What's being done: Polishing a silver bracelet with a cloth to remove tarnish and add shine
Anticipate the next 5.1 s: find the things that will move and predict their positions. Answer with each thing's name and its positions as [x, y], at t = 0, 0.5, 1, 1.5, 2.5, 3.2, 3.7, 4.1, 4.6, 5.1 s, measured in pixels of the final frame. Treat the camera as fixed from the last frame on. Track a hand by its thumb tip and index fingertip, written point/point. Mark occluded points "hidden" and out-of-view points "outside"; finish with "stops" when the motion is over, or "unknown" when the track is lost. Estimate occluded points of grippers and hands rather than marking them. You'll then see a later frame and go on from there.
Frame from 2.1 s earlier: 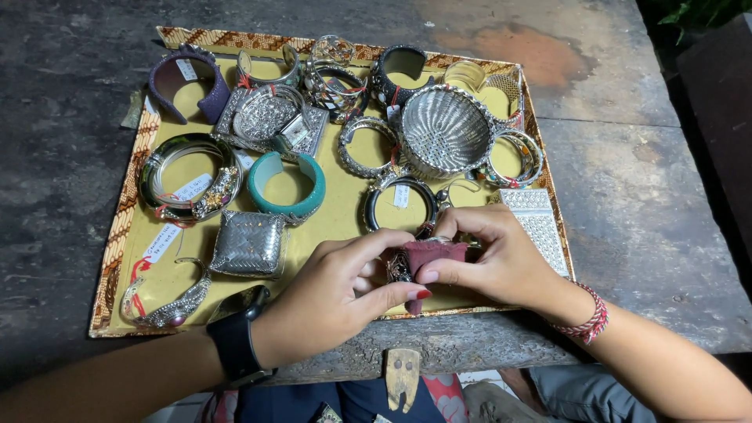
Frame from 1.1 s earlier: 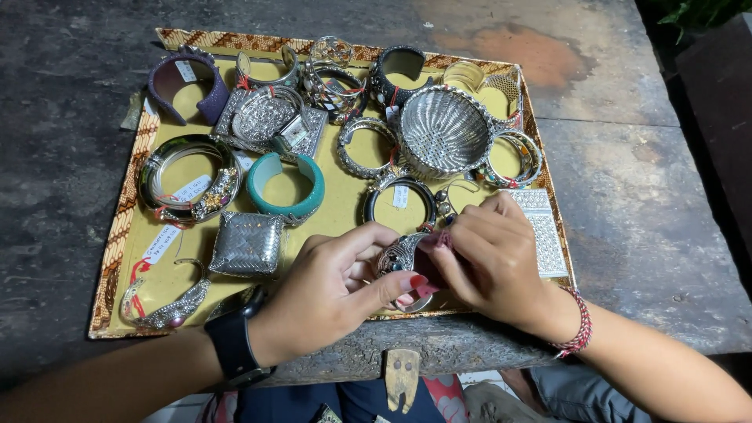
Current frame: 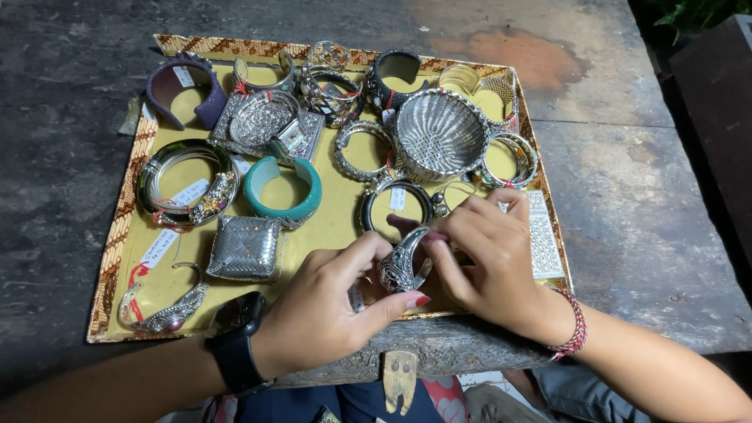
ornate silver bracelet: [407, 260] [408, 255] [400, 223] [430, 280] [418, 281] [410, 253] [406, 238] [406, 227] [404, 224] [402, 217]
maroon polishing cloth: [423, 233] [422, 231] [458, 232] [435, 248] [446, 269] [437, 261] [439, 250] [429, 260] [455, 241] [431, 256]
left hand: [419, 301]/[392, 268] [416, 295]/[400, 251] [390, 258]/[387, 208] [404, 290]/[413, 251] [426, 316]/[410, 263] [412, 299]/[402, 228] [406, 286]/[397, 252] [393, 259]/[400, 251] [398, 264]/[405, 258] [391, 250]/[396, 262]
right hand: [431, 234]/[434, 242] [435, 231]/[434, 233] [507, 247]/[487, 230] [426, 252]/[450, 212] [427, 252]/[450, 258] [427, 241]/[465, 262] [443, 228]/[470, 260] [426, 263]/[443, 248] [454, 218]/[453, 264] [434, 242]/[434, 206]

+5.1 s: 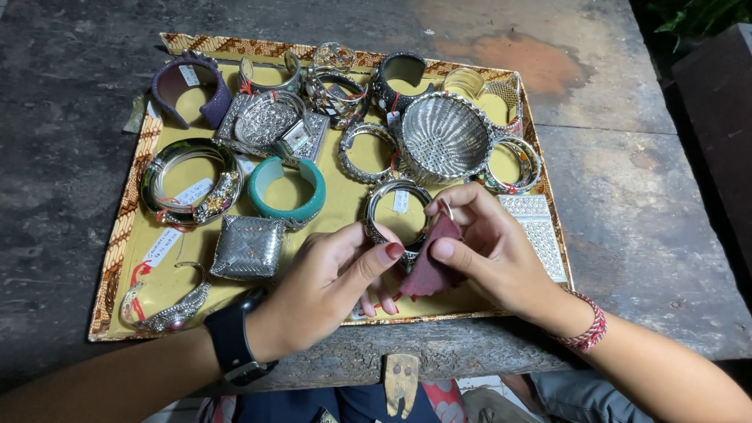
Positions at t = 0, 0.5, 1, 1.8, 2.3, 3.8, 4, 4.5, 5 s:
maroon polishing cloth: [435, 258] [441, 244] [450, 242] [435, 248] [435, 244] [461, 233] [461, 233] [436, 241] [438, 236]
left hand: [396, 251]/[400, 264] [387, 242]/[397, 256] [376, 227]/[388, 255] [392, 243]/[406, 233] [388, 240]/[410, 236] [394, 248]/[407, 244] [400, 255]/[409, 243] [395, 250]/[399, 221] [401, 255]/[402, 222]
right hand: [439, 245]/[439, 208] [443, 243]/[445, 235] [450, 230]/[454, 245] [428, 246]/[437, 207] [425, 250]/[433, 201] [458, 209]/[454, 236] [456, 209]/[454, 241] [426, 244]/[430, 213] [416, 249]/[428, 232]

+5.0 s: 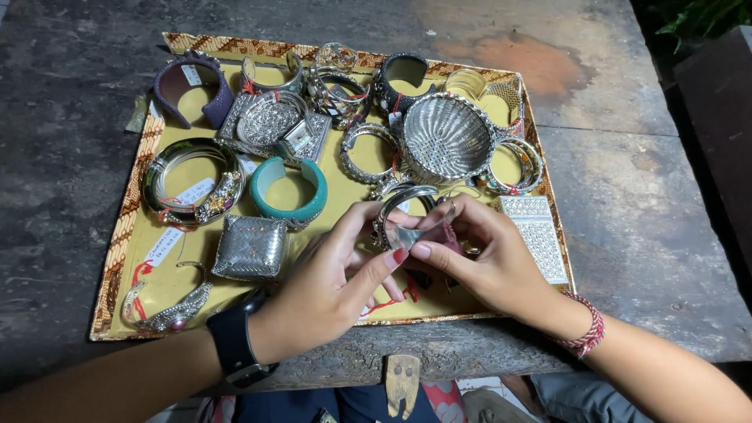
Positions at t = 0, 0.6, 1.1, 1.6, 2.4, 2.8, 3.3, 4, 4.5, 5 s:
ornate silver bracelet: [411, 219] [398, 205] [402, 214] [404, 217] [402, 215] [405, 219] [404, 216] [405, 219] [398, 219] [399, 215]
left hand: [403, 257]/[404, 224] [388, 238]/[389, 230] [401, 251]/[401, 233] [397, 252]/[407, 223] [396, 248]/[405, 233] [402, 258]/[397, 232] [398, 254]/[403, 225] [400, 256]/[401, 227] [400, 253]/[405, 236] [397, 251]/[410, 235]
right hand: [418, 251]/[430, 234] [448, 221]/[447, 236] [426, 236]/[432, 178] [436, 222]/[444, 233] [448, 216]/[449, 249] [430, 234]/[435, 223] [439, 227]/[440, 235] [436, 234]/[452, 240] [445, 232]/[444, 239] [437, 255]/[434, 232]

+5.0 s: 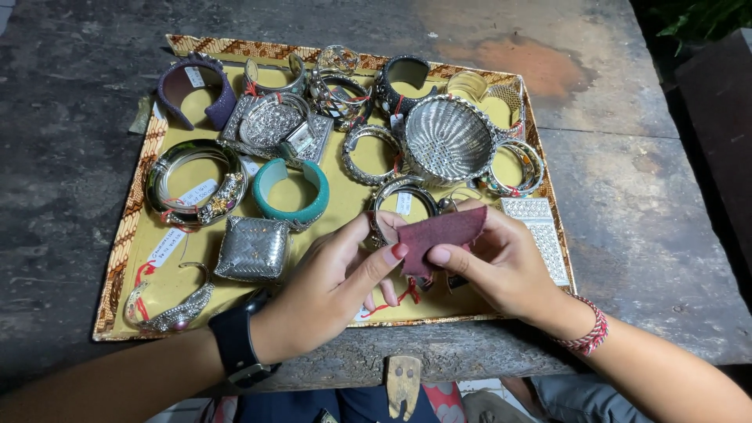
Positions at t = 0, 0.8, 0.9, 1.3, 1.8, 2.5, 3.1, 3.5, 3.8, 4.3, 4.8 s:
ornate silver bracelet: [402, 215] [405, 220] [405, 223] [412, 224] [413, 222] [405, 219] [402, 215] [389, 252] [393, 259] [405, 265] [412, 276]
maroon polishing cloth: [437, 236] [446, 241] [456, 231] [447, 240] [465, 217] [449, 235] [448, 227] [434, 259] [428, 262] [432, 271] [433, 282]
left hand: [399, 251]/[412, 235] [402, 253]/[423, 245] [407, 259]/[424, 248] [398, 247]/[421, 250] [400, 250]/[427, 243] [404, 249]/[427, 244] [405, 250]/[400, 249] [392, 282]/[384, 276] [401, 297]/[382, 276] [410, 303]/[384, 267] [413, 312]/[389, 274]
right hand: [439, 255]/[436, 231] [450, 251]/[437, 234] [467, 234]/[455, 263] [444, 256]/[451, 187] [468, 223]/[457, 198] [451, 248]/[455, 198] [449, 232]/[444, 189] [432, 261]/[410, 232] [425, 252]/[413, 246] [428, 262]/[420, 254] [426, 266]/[417, 263]

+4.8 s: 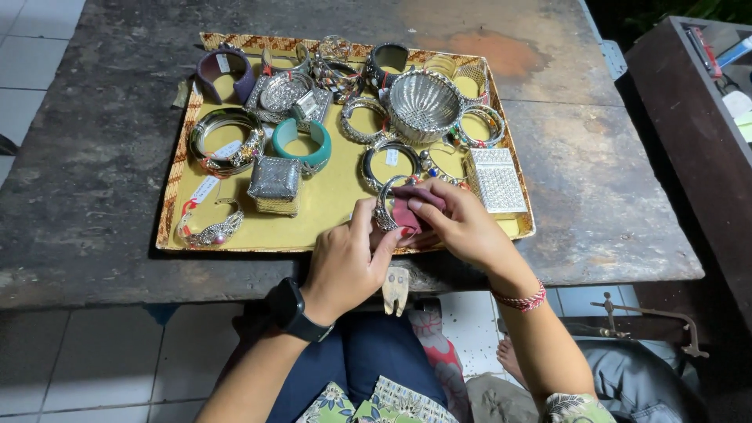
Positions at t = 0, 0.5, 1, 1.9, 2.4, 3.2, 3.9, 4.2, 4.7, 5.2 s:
ornate silver bracelet: [397, 204] [396, 209] [385, 186] [384, 186] [382, 202] [401, 231] [395, 267] [406, 255] [388, 219] [384, 223]
maroon polishing cloth: [414, 208] [412, 214] [413, 201] [418, 163] [421, 205] [435, 240] [436, 273] [437, 278] [420, 227] [417, 220]
left hand: [399, 231]/[379, 205] [400, 239]/[380, 211] [383, 215]/[374, 198] [390, 197]/[368, 141] [392, 224]/[400, 210] [406, 266]/[398, 255] [409, 318]/[397, 300] [408, 308]/[406, 286] [394, 249]/[384, 243] [395, 262]/[370, 259]
right hand: [407, 195]/[401, 195] [410, 205]/[404, 204] [408, 197]/[397, 181] [422, 163]/[408, 142] [417, 212]/[407, 176] [441, 241]/[422, 191] [438, 274]/[426, 258] [434, 274]/[433, 260] [413, 238]/[409, 208] [400, 247]/[396, 199]

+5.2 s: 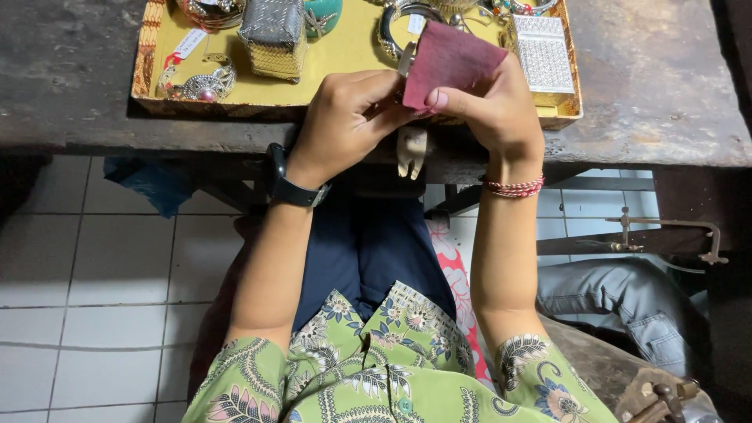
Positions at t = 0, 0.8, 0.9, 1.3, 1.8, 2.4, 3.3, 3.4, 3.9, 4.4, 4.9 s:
ornate silver bracelet: [411, 65] [422, 71] [421, 72] [420, 66] [413, 52] [416, 60] [421, 68] [425, 74] stops
maroon polishing cloth: [449, 66] [463, 57] [464, 56] [464, 47] [524, 31] [459, 59] [464, 65] [470, 52] stops
left hand: [423, 107]/[393, 111] [426, 114]/[425, 95] [427, 112]/[424, 93] [424, 109]/[424, 89] [416, 97]/[412, 81] [417, 100]/[417, 93] [410, 102]/[402, 102] [419, 109]/[407, 102] stops
right hand: [428, 97]/[425, 44] [447, 84]/[461, 94] [450, 81]/[456, 86] [449, 75]/[455, 68] [516, 26]/[502, 10] [463, 55]/[453, 28] [463, 62]/[471, 50] [472, 46]/[470, 40] [475, 40]/[471, 39] [475, 38]/[467, 42] [476, 42]/[466, 28]

